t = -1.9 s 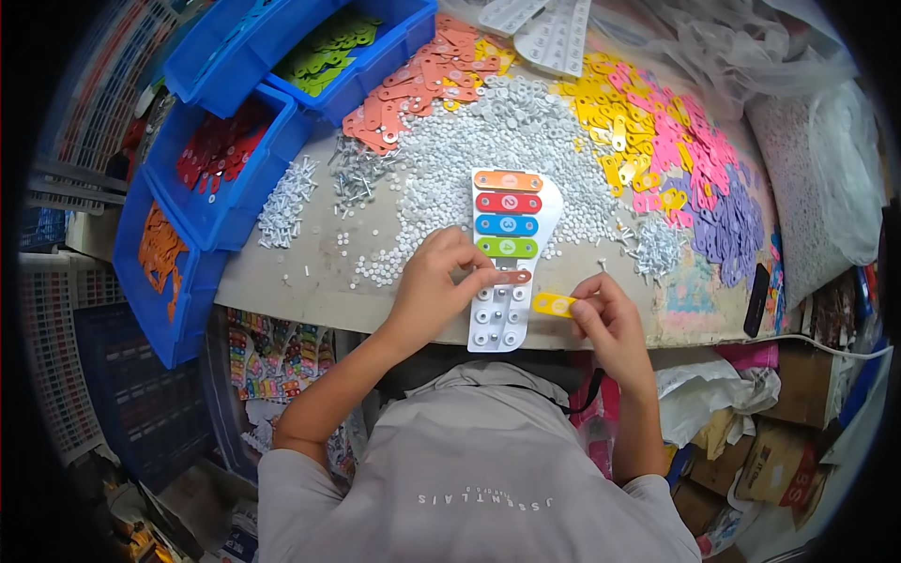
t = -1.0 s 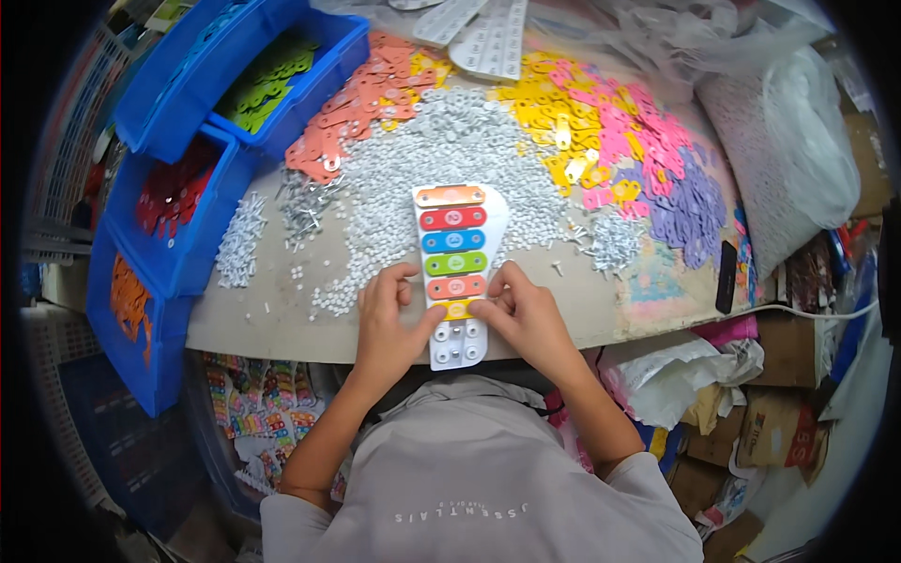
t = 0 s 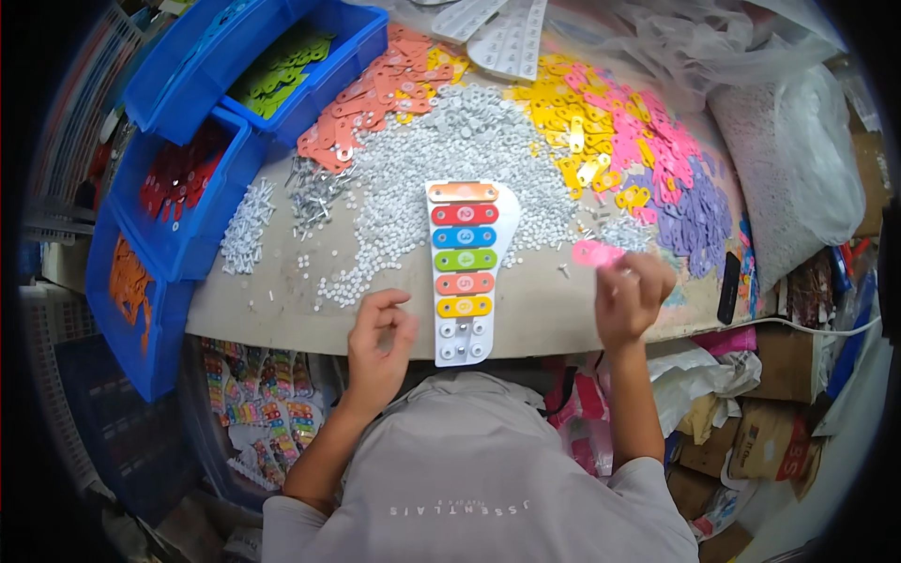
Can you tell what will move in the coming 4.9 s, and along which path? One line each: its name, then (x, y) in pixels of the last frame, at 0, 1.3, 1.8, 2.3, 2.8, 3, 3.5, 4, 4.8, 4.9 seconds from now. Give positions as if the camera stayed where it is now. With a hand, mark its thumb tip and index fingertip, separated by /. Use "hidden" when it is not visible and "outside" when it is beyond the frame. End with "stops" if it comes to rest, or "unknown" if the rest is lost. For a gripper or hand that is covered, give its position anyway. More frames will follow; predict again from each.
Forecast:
pink xylophone bar: (598, 255) (464, 329) (462, 320) stops
purple xylophone bar: hidden hidden hidden hidden (481, 344) (451, 362) (461, 338) stops
left hand: (414, 322)/(401, 296) (447, 328)/(427, 289) (453, 365)/(423, 307) (452, 357)/(424, 303) (444, 350)/(430, 318) (449, 360)/(432, 316) (431, 330)/(413, 294) (451, 338)/(437, 297) (273, 211)/(268, 205) (271, 210)/(268, 203)
right hand: (600, 267)/(601, 270) (479, 324)/(494, 321) (618, 251)/(617, 253) (674, 226)/(675, 225) (508, 346)/(501, 329) (471, 369)/(464, 350) (484, 334)/(492, 330) (489, 336)/(503, 337) (557, 287)/(562, 284) (571, 277)/(578, 271)

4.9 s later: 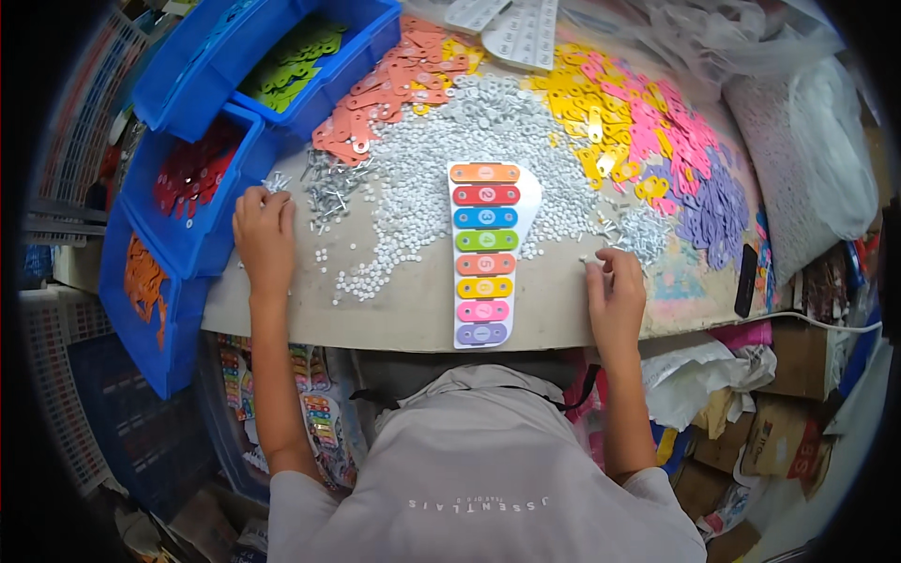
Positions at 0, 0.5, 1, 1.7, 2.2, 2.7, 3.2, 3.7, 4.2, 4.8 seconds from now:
white plastic pin: hidden (414, 234) (450, 172) (460, 171) hidden hidden hidden (460, 174) stops
white plastic pin: (590, 260) (586, 213) (518, 167) (508, 170) hidden hidden hidden (514, 174) stops
white plastic pin: hidden hidden hidden hidden hidden hidden hidden hidden (359, 187) (463, 192)
white plastic pin: hidden hidden hidden hidden hidden hidden hidden hidden (602, 205) (513, 190)
left hand: (289, 203)/(285, 196) (387, 219)/(404, 215) (436, 167)/(445, 152) (458, 163)/(462, 163) (471, 171)/(459, 177) (478, 170)/(462, 179) (290, 181)/(291, 161) (293, 197)/(290, 193) (357, 191)/(356, 189) (464, 192)/(467, 193)
right hand: (593, 269)/(600, 263) (585, 223)/(586, 219) (529, 170)/(534, 164) (516, 167)/(532, 175) (510, 172)/(525, 181) (513, 172)/(535, 185) (619, 189)/(620, 194) (611, 237)/(617, 234) (596, 221)/(601, 217) (520, 194)/(527, 190)

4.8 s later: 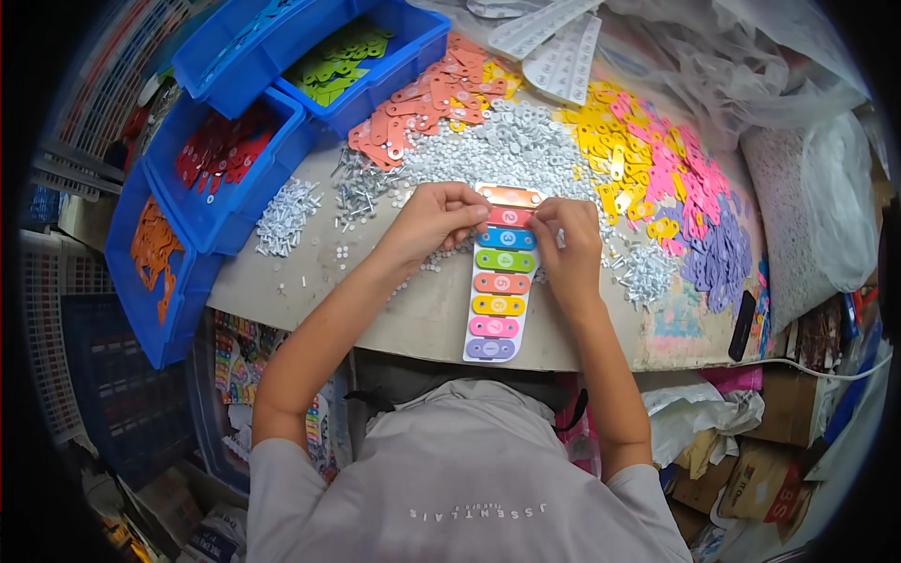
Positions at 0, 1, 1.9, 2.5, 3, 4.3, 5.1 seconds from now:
white plastic pin: hidden hidden hidden (398, 212) (486, 233) stops
left hand: (487, 212)/(489, 213) (497, 212)/(480, 206) (315, 202)/(313, 195) (390, 216)/(391, 213) (485, 236)/(486, 232) (391, 195)/(393, 188) (311, 193)/(305, 186)
right hand: (538, 221)/(546, 217) (528, 219)/(546, 212) (618, 287)/(621, 288) (543, 245)/(543, 248) (537, 240)/(555, 241) (571, 252)/(588, 229) (627, 268)/(631, 263)

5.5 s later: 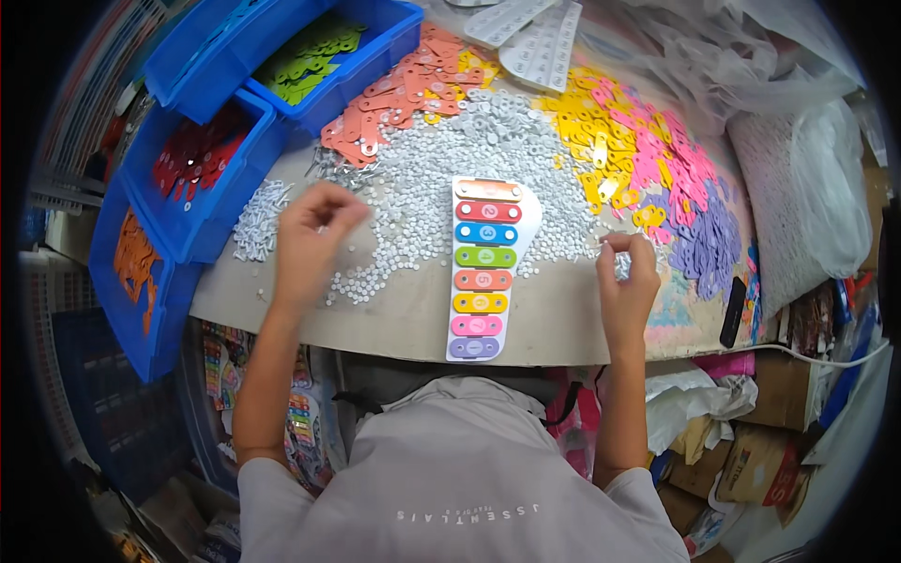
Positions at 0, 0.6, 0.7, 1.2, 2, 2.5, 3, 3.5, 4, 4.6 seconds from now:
white plastic pin: (363, 208) (468, 251) (469, 252) hidden hidden (464, 256) stops
white plastic pin: (604, 241) (515, 250) (513, 252) (511, 254) stops
white plastic pin: hidden hidden hidden hidden hidden hidden (299, 205) (421, 269) (466, 275) hidden
white plastic pin: hidden hidden hidden hidden hidden hidden (544, 268) (510, 278) (505, 279) hidden
left hand: (357, 206)/(356, 202) (466, 248)/(472, 250) (466, 251)/(471, 251) (477, 256)/(465, 232) (460, 261)/(452, 242) (305, 222)/(304, 216) (299, 209)/(301, 209) (414, 268)/(419, 257) (461, 279)/(466, 273) (492, 275)/(469, 238)
right hand: (610, 250)/(614, 250) (527, 257)/(529, 251) (525, 260)/(525, 255) (516, 254)/(527, 265) (529, 247)/(533, 256) (626, 216)/(630, 216) (546, 268)/(548, 267) (514, 279)/(512, 281) (505, 275)/(510, 296) (506, 273)/(508, 297)

